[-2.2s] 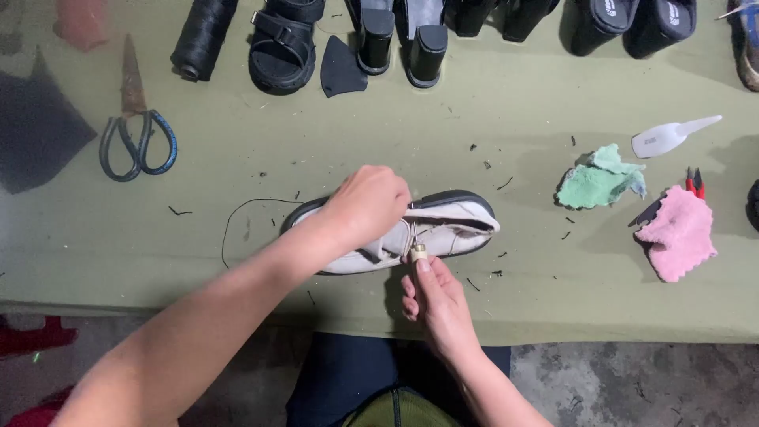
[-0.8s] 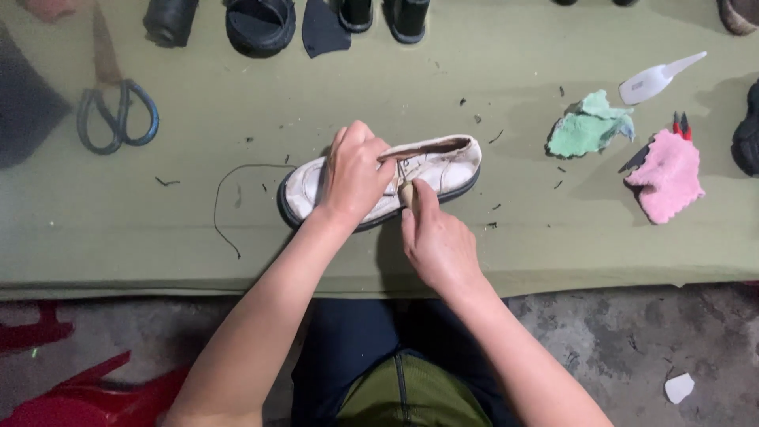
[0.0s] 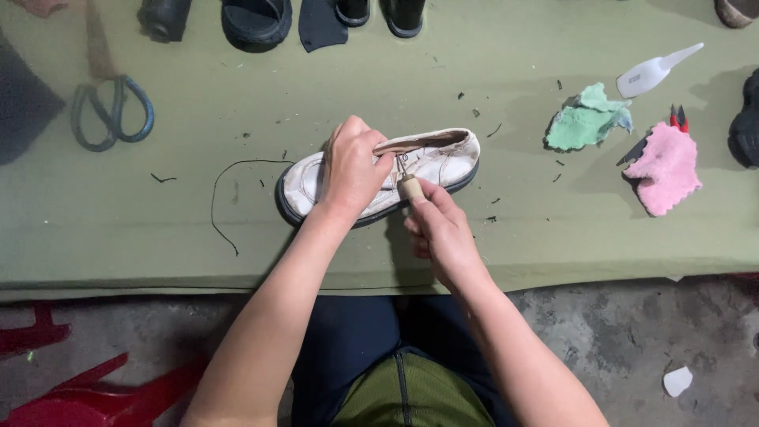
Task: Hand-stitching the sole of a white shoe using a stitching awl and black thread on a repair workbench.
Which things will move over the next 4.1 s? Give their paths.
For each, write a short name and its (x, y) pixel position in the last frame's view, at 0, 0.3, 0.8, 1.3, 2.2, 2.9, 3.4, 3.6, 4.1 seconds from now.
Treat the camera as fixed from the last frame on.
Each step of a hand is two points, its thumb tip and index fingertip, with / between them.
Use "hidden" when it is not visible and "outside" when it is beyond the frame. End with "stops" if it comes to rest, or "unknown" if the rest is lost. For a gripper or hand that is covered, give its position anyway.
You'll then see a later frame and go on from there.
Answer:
white shoe with black sole: (384, 179) (385, 177) (384, 177) (385, 178) (384, 176) (383, 171) (378, 165) stops
wooden-handled stitching awl: (410, 190) (414, 200) (416, 209) (419, 209) (435, 201) (504, 105) (514, 142) (516, 181) (518, 182)
left hand: (388, 156)/(383, 149) (386, 155)/(382, 151) (388, 156)/(382, 147) (389, 155)/(385, 148) (388, 150)/(385, 142) (385, 150)/(385, 138) (378, 144)/(378, 147) (391, 172)/(394, 173) (392, 166)/(395, 175)
right hand: (418, 197)/(408, 179) (417, 210)/(414, 191) (418, 227)/(422, 199) (420, 228)/(424, 196) (437, 222)/(437, 188) (487, 140)/(481, 123) (457, 158)/(471, 151) (462, 197)/(490, 201) (459, 197)/(488, 205)

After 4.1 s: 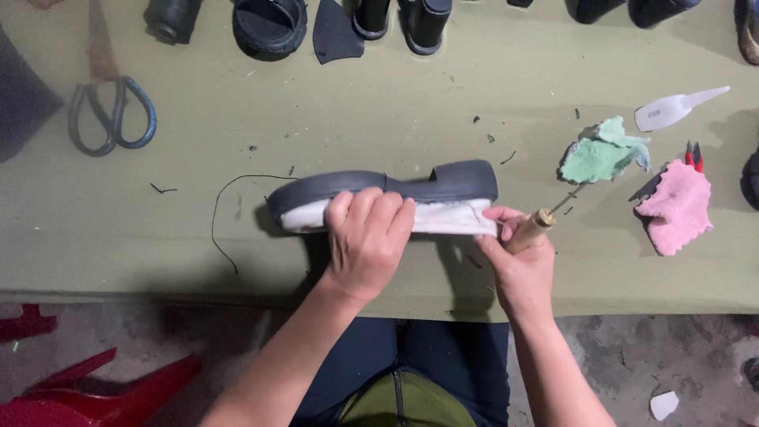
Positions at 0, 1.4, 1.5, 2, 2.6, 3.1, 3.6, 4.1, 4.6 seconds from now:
white shoe with black sole: (387, 198) (380, 164) stops
wooden-handled stitching awl: (536, 224) (428, 203) (432, 198) (445, 177) (444, 171) (441, 172) (436, 186) (429, 189) (425, 192)
left hand: (408, 203)/(409, 212) (385, 141)/(393, 130) (384, 141)/(392, 130) (383, 142)/(390, 129) (385, 143)/(389, 131) (385, 143)/(389, 130) (386, 143)/(389, 131) stops
right hand: (472, 233)/(502, 246) (429, 214)/(428, 190) (432, 211)/(433, 184) (452, 196)/(455, 170) (456, 190)/(452, 163) (452, 188)/(448, 162) (442, 204)/(443, 176) (433, 206)/(439, 182) (423, 210)/(436, 184)

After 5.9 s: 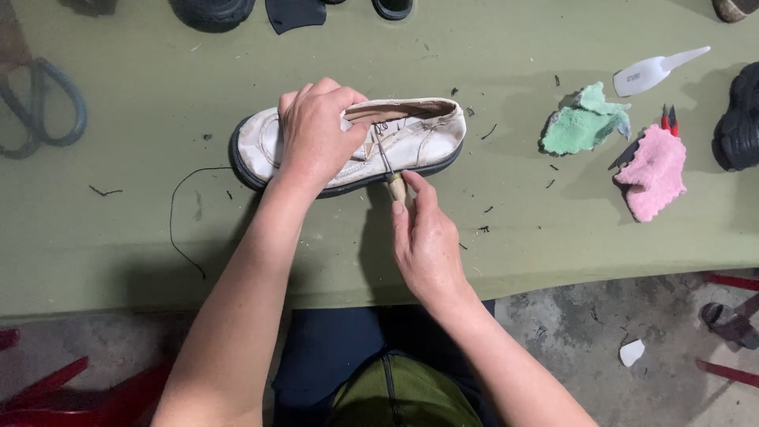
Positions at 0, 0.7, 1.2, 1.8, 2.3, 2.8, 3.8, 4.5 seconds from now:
right hand: (400, 206)/(405, 179) (400, 203)/(408, 175) (397, 202)/(407, 169) (401, 211)/(403, 175) (401, 206)/(394, 171) (393, 207)/(386, 170) (393, 211)/(386, 174) (404, 206)/(399, 166)

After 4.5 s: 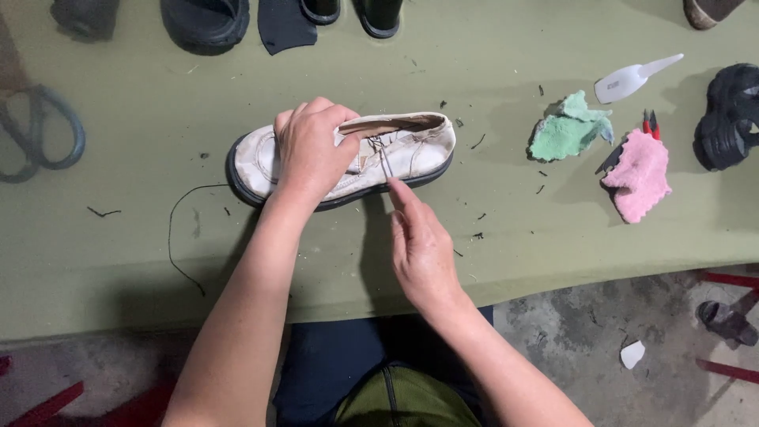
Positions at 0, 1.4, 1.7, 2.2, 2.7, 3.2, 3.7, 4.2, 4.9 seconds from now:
wooden-handled stitching awl: (391, 190) (419, 174) (420, 169) (424, 186) (434, 167) (430, 161) (429, 158) (426, 157) (433, 162)
left hand: (359, 138)/(356, 127) (365, 127)/(360, 124) (369, 126)/(365, 127) (368, 137)/(365, 136) (372, 137)/(369, 135) (369, 135)/(370, 139) stops
right hand: (399, 216)/(393, 178) (432, 198)/(428, 165) (439, 196)/(431, 164) (451, 211)/(432, 181) (457, 192)/(446, 161) (452, 182)/(438, 155) stops

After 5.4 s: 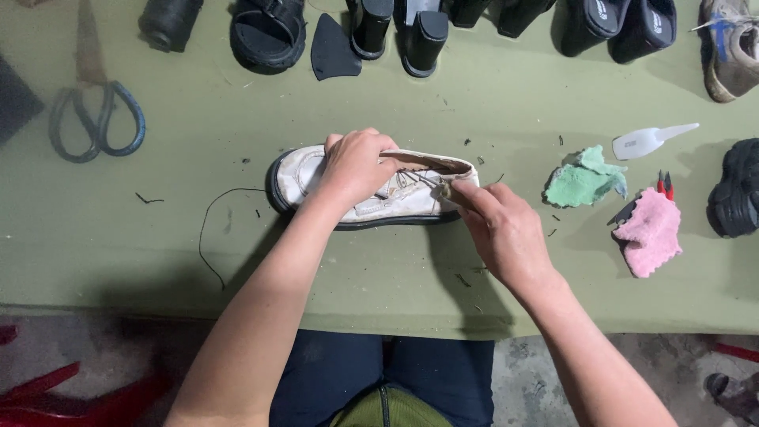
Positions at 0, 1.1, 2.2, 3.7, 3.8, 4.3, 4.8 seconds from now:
wooden-handled stitching awl: (446, 191) (452, 199) (442, 193) (444, 202) (441, 206) (430, 220) (414, 228)
right hand: (471, 213)/(457, 185) (471, 220)/(461, 193) (455, 212)/(448, 188) (462, 219)/(449, 197) (458, 224)/(447, 202) (434, 242)/(436, 215) (417, 250)/(412, 208)

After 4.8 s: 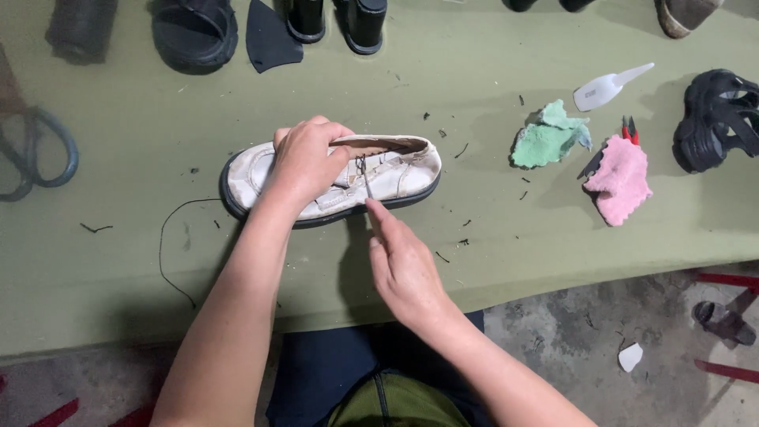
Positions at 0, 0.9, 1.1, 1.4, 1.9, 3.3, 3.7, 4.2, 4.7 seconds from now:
wooden-handled stitching awl: (372, 215) (363, 223) stops
right hand: (379, 237)/(368, 194) (357, 248)/(364, 197) (358, 245)/(364, 193) (354, 244)/(361, 197) (349, 247)/(362, 200) (342, 246)/(359, 200) (343, 248)/(361, 201) (342, 250)/(360, 201) (345, 244)/(366, 194)

